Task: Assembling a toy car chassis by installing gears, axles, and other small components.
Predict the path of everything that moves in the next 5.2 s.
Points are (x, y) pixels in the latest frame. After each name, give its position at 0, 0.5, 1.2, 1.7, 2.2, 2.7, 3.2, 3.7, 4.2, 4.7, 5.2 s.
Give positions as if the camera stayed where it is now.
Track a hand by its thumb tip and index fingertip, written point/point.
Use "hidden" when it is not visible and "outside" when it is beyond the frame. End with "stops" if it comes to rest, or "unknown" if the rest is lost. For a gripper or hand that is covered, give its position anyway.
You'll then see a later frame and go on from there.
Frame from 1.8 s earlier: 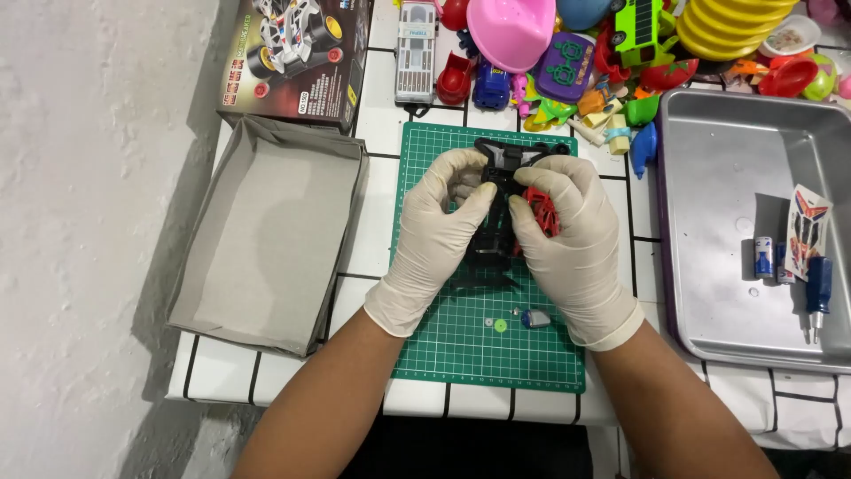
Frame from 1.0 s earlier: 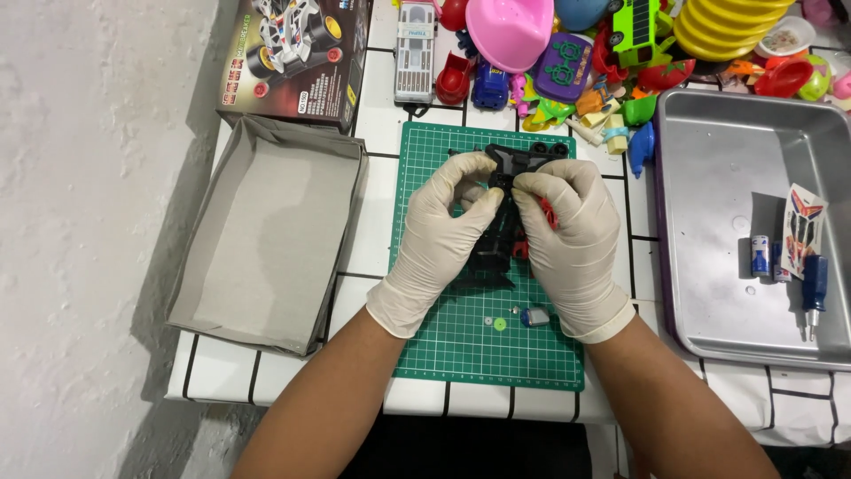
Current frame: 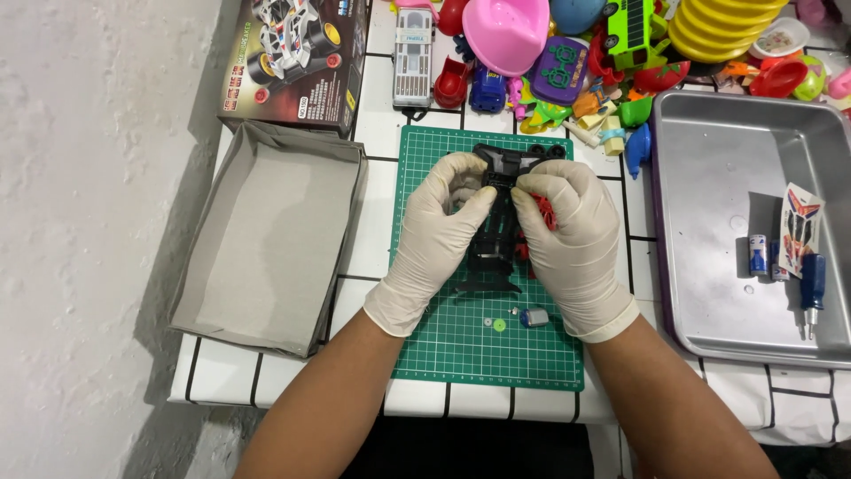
black toy car chassis: (496, 218) (488, 216) (459, 196) (470, 203) (488, 215) (491, 218) (491, 220) (494, 222) (492, 219) stops
black plastic gear cover: hidden hidden (496, 204) (546, 161) (502, 161) (502, 169) stops
left hand: (493, 188)/(486, 166) (485, 180)/(477, 167) (441, 159)/(429, 149) (455, 165)/(443, 153) (476, 174)/(468, 162) (481, 178)/(474, 167) (482, 177)/(479, 167) (493, 175)/(488, 166) (493, 179)/(486, 170) (492, 176)/(490, 165) (486, 178)/(486, 167)
right hand: (513, 183)/(519, 183) (514, 183)/(515, 177) (514, 214)/(519, 212) (544, 172)/(552, 161) (521, 190)/(528, 164) (514, 189)/(521, 163) (508, 186)/(510, 164) (507, 186)/(513, 165) (508, 186)/(514, 164) (507, 189)/(523, 170) (511, 189)/(520, 181)

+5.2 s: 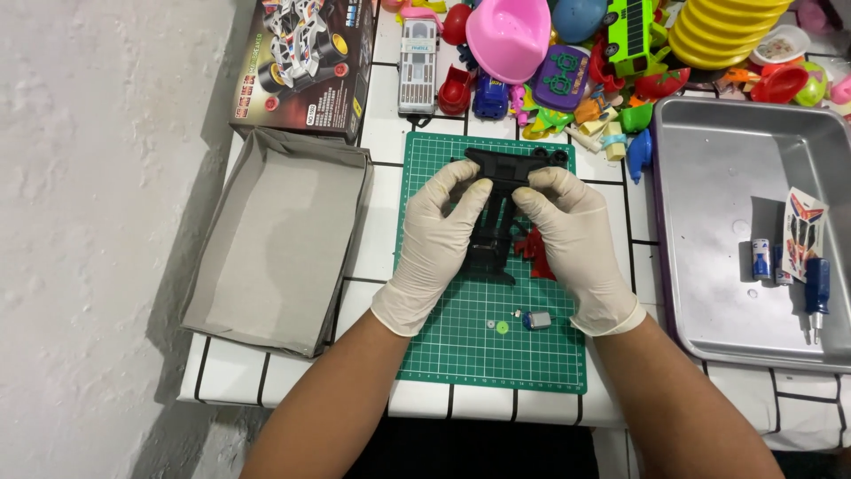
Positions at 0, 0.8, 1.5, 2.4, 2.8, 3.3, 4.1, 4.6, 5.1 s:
black toy car chassis: (495, 217) (497, 217) (503, 223) (496, 227) (493, 229) (494, 228) (479, 241) stops
black plastic gear cover: (504, 174) (506, 175) (510, 179) (502, 182) (497, 185) (498, 184) (480, 206) (482, 213) hidden
left hand: (487, 181)/(487, 172) (490, 183)/(485, 176) (496, 184)/(491, 176) (486, 182)/(489, 184) (482, 182)/(489, 184) (461, 161)/(479, 163) (439, 166)/(446, 153) (469, 187)/(473, 172) (477, 212)/(481, 189)
right hand: (512, 193)/(521, 185) (518, 194)/(523, 182) (502, 201)/(509, 178) (510, 198)/(520, 164) (510, 200)/(516, 179) (507, 202)/(512, 182) (492, 217)/(497, 202) (516, 194)/(511, 183) (513, 173)/(499, 174)

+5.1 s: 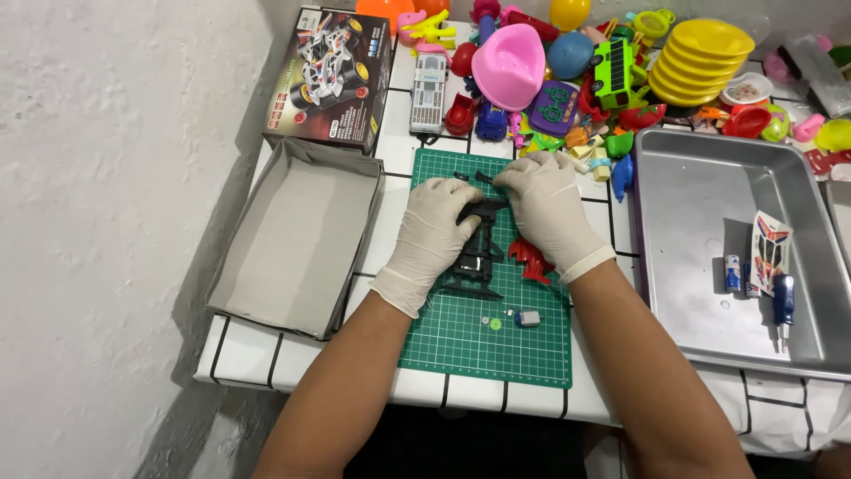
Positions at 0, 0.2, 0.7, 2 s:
thin black plastic bar: (488, 180) (489, 182) (495, 197) hidden
left hand: (478, 219)/(482, 198) (482, 218)/(483, 191) (485, 197)/(490, 187) (472, 208)/(479, 206)
right hand: (512, 187)/(499, 187) (509, 189)/(503, 188) (508, 196)/(498, 185) (484, 238)/(483, 228)

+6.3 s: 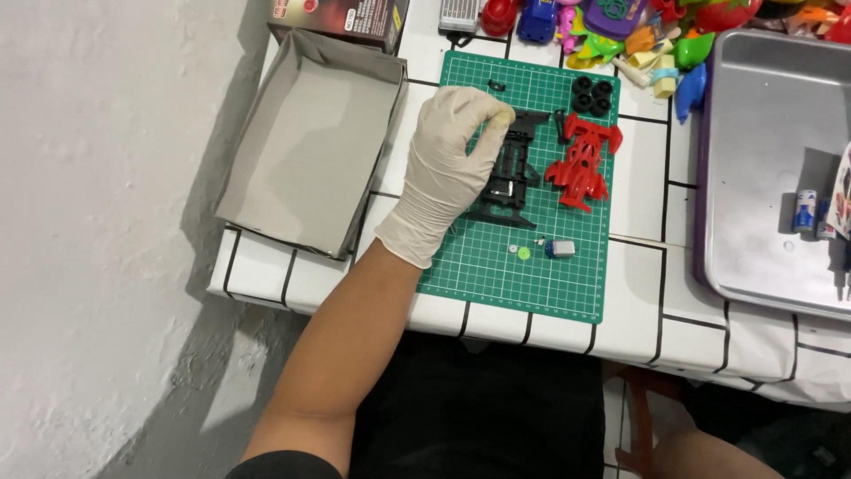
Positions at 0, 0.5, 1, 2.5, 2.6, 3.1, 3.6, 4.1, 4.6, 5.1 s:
tiny metal contact: (540, 242) (540, 242) (540, 242) (540, 242) (540, 242) (540, 242) (540, 242) (541, 234) (551, 125) (545, 126)
left hand: (505, 112)/(509, 119) (507, 112)/(508, 123) (511, 111)/(519, 116) (505, 90)/(508, 122) (509, 97)/(505, 121) (512, 102)/(500, 134) (517, 102)/(518, 107) (515, 105)/(518, 109) (540, 126)/(543, 111) (536, 117)/(543, 114)

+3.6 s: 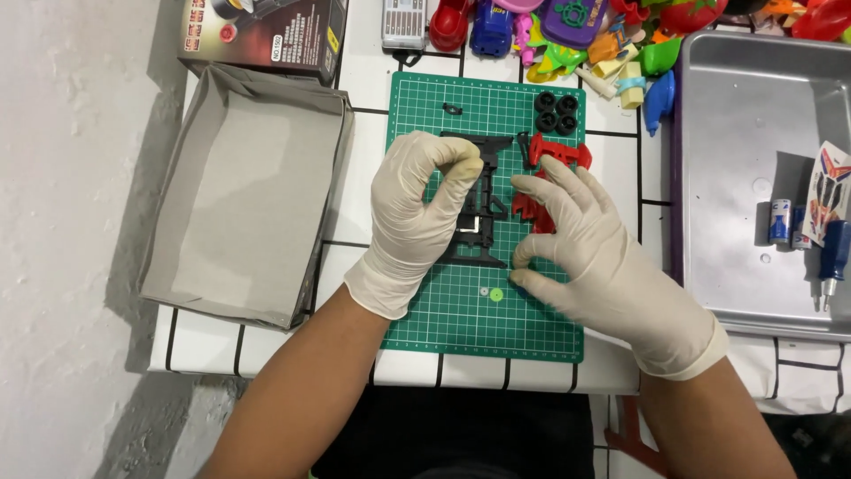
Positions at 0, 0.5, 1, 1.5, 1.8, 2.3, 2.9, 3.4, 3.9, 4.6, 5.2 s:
tiny metal contact: (513, 277) (514, 273) (514, 170) (508, 170) (500, 169) (499, 172) (502, 178) (490, 195) (466, 217) stops
left hand: (472, 159)/(474, 163) (470, 161)/(475, 164) (501, 184)/(503, 166) (496, 171)/(503, 168) (489, 167)/(495, 159) (493, 175)/(498, 146) (494, 180)/(498, 160) (462, 154)/(465, 119) (455, 172)/(465, 144) stops
right hand: (511, 274)/(522, 274) (518, 264)/(530, 267) (521, 171)/(523, 178) (520, 157)/(517, 146) (497, 165)/(511, 155) (504, 161)/(511, 165) (503, 168)/(513, 170) (496, 192)/(490, 190) (466, 219)/(470, 220) (464, 212)/(472, 215) (464, 216)/(463, 204)

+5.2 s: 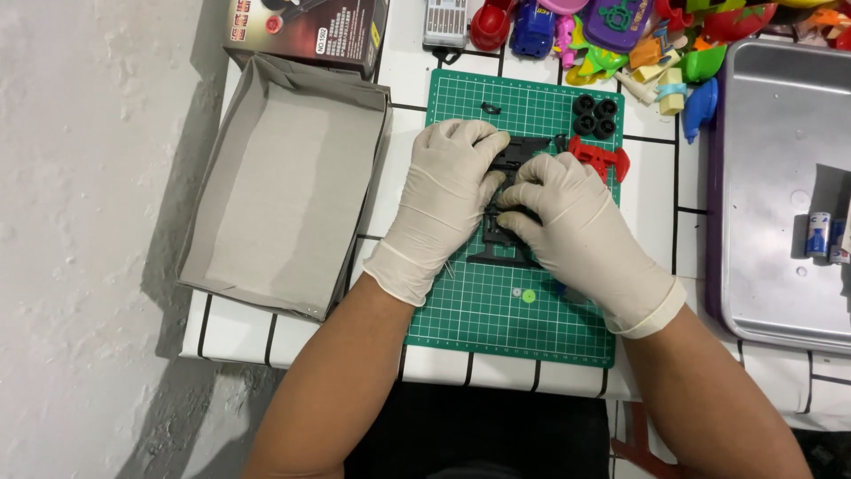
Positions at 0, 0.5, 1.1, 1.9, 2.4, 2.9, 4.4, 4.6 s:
black toy car chassis: (499, 202) (499, 202) (500, 203) (503, 201) (507, 199) (508, 199) (548, 312) (548, 312)
left hand: (496, 171)/(506, 143) (504, 173)/(508, 143) (502, 173)/(510, 141) (504, 171)/(509, 142) (503, 170)/(509, 140) (504, 172)/(509, 142) (557, 211)/(552, 211) (530, 256)/(528, 259)
right hand: (501, 215)/(500, 203) (505, 224)/(507, 212) (506, 221)/(507, 209) (517, 223)/(509, 223) (532, 220)/(515, 220) (539, 218)/(523, 221) (630, 212)/(625, 209) (608, 280)/(590, 265)

